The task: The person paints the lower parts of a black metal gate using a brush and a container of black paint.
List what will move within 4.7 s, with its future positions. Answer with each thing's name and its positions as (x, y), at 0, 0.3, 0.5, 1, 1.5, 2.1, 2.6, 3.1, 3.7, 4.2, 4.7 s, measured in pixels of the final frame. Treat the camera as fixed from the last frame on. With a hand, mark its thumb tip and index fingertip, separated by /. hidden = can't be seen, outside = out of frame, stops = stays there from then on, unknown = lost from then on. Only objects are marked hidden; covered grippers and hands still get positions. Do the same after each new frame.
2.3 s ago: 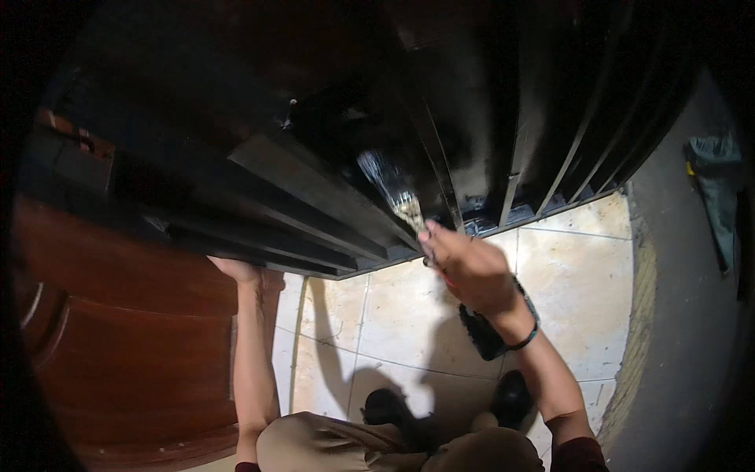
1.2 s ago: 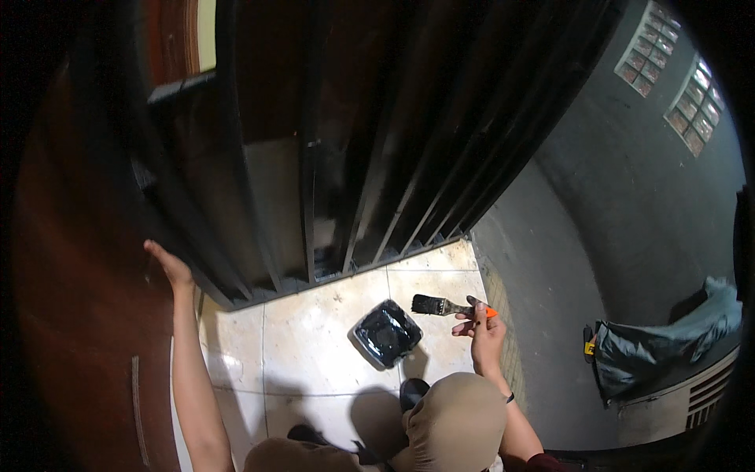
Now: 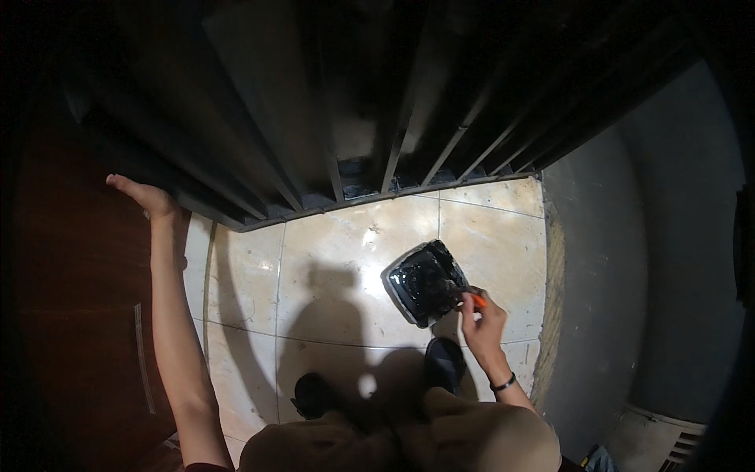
paintbrush with orange-tipped handle: (458, 294) (478, 281) (471, 282) (390, 226) (383, 219) (383, 219) (377, 210) (378, 205) (377, 208) (369, 198) (377, 202)
left hand: (106, 183)/(123, 154) (97, 198)/(115, 163) (89, 210)/(109, 170) (92, 215)/(111, 171) (113, 214)/(141, 167) (112, 223)/(135, 176) (138, 214)/(164, 195) (313, 235)/(284, 218) (302, 210)/(301, 204) (303, 218)/(300, 209) (303, 219)/(301, 212)
right hand: (466, 295)/(468, 291) (512, 287)/(496, 290) (499, 284)/(481, 286) (408, 240)/(400, 235) (396, 226)/(383, 227) (397, 228)/(381, 230) (390, 215)/(378, 215) (393, 212)/(382, 214) (393, 217)/(381, 218) (384, 210)/(372, 210) (379, 217)/(373, 213)

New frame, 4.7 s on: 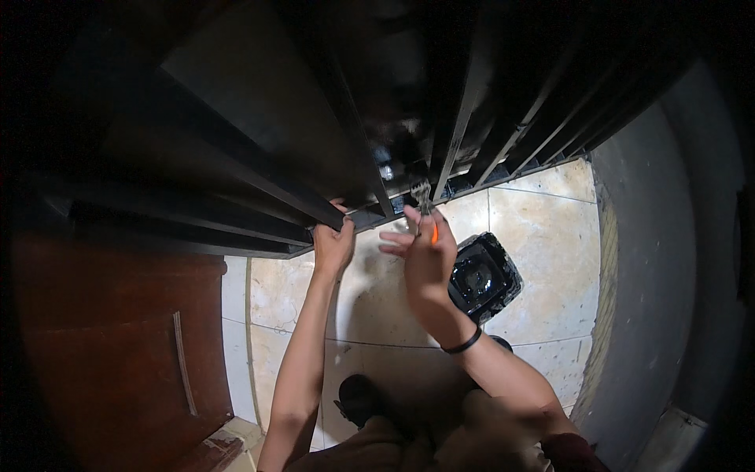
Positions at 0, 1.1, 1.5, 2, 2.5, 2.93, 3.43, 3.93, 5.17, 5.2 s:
paintbrush with orange-tipped handle: (423, 201) (420, 206) (424, 205) (423, 212) (423, 209) (434, 194) (438, 197) (426, 223) (417, 189) (422, 188)
right hand: (426, 218)/(420, 211) (413, 219)/(420, 209) (413, 230)/(423, 210) (422, 241)/(419, 220) (432, 220)/(416, 218) (437, 231)/(428, 223) (456, 232)/(433, 233) (434, 237)/(429, 247) (432, 206)/(419, 208) (435, 210)/(423, 210)

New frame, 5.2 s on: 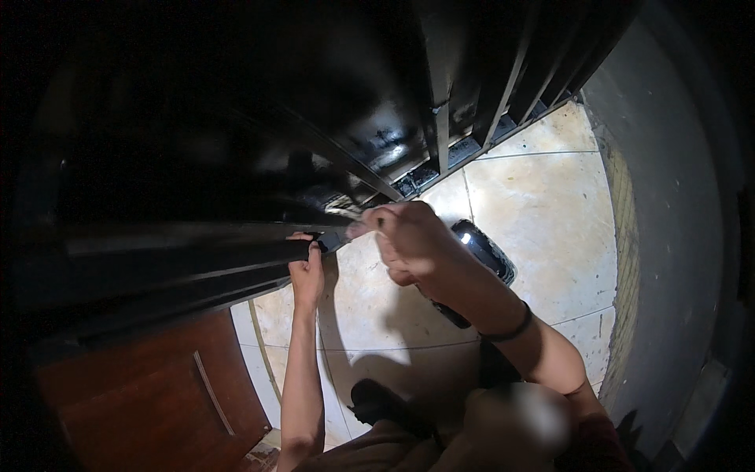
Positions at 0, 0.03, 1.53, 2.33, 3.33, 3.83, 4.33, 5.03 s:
paintbrush with orange-tipped handle: (348, 211) (352, 210) (373, 205) (344, 198) (380, 213) (392, 199) (477, 288) (496, 273)
square container of black paint: (479, 260) (479, 260) (479, 260) (479, 260) (479, 260) (479, 260) (479, 260) (459, 278)
left hand: (316, 245)/(313, 237) (315, 245)/(312, 237) (327, 240)/(322, 231) (321, 241)/(316, 231) (321, 243)/(317, 232) (333, 238)/(327, 228) (330, 238)/(325, 228) (324, 240)/(318, 224)
right hand: (367, 227)/(358, 229) (371, 231)/(361, 231) (391, 199)/(381, 221) (378, 193)/(362, 219) (385, 221)/(389, 238) (395, 208)/(396, 213) (491, 299)/(495, 308) (497, 273)/(511, 277)

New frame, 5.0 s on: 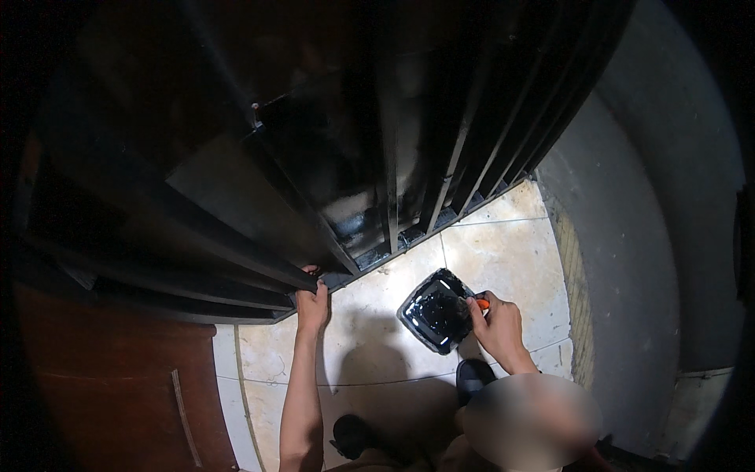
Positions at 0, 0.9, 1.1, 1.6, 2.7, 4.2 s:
paintbrush with orange-tipped handle: (470, 302) (458, 307) (455, 310) (475, 350) (375, 259) (378, 249)
right hand: (471, 300)/(481, 306) (460, 303)/(470, 308) (458, 307)/(468, 312) (491, 354)/(494, 351) (376, 265)/(372, 276) (373, 261)/(366, 262)

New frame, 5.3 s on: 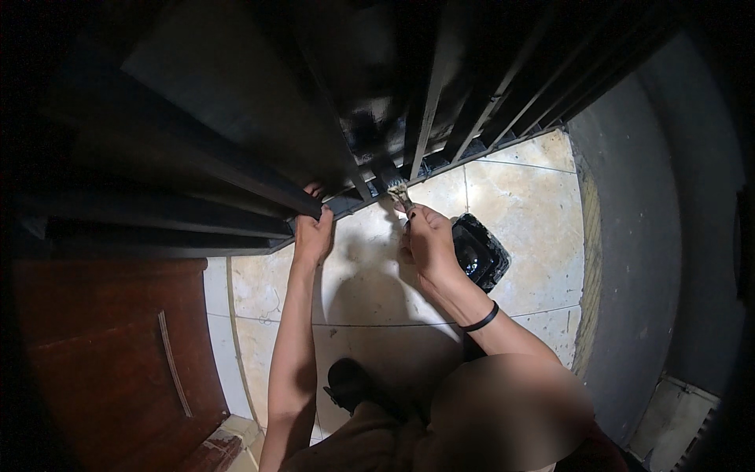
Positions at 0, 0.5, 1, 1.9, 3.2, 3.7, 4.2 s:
paintbrush with orange-tipped handle: (401, 197) (409, 184) (400, 164) (416, 202) (388, 170) (394, 167) (402, 156)
right hand: (411, 207)/(395, 213) (421, 206)/(402, 206) (397, 187)/(391, 184) (433, 225)/(415, 227) (404, 177)/(394, 181) (411, 170)/(396, 174) (430, 164)/(416, 178)

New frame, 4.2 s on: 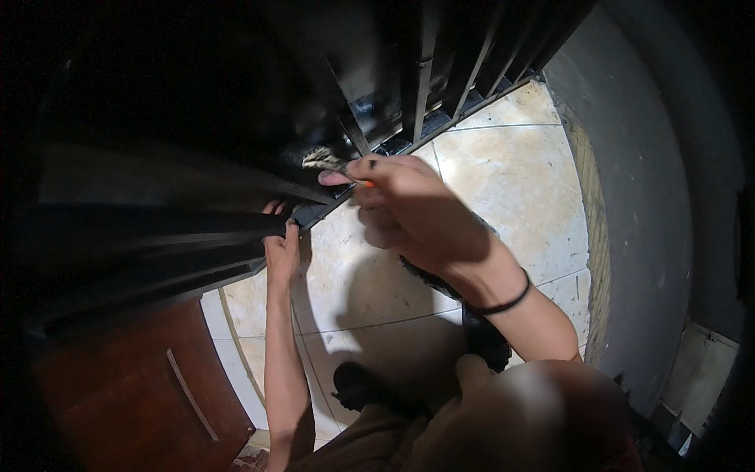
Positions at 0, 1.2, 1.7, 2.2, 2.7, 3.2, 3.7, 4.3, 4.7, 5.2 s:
paintbrush with orange-tipped handle: (327, 163) (337, 167) (358, 177) (360, 166) (355, 164) (346, 180) (343, 172) (345, 171) (334, 174) (341, 171)
right hand: (360, 163)/(350, 182) (351, 182)/(343, 193) (365, 177)/(355, 189) (364, 172)/(360, 185) (364, 180)/(355, 189) (349, 180)/(345, 191) (355, 174)/(346, 189) (361, 177)/(348, 190) (350, 176)/(339, 188) (362, 187)/(355, 203)

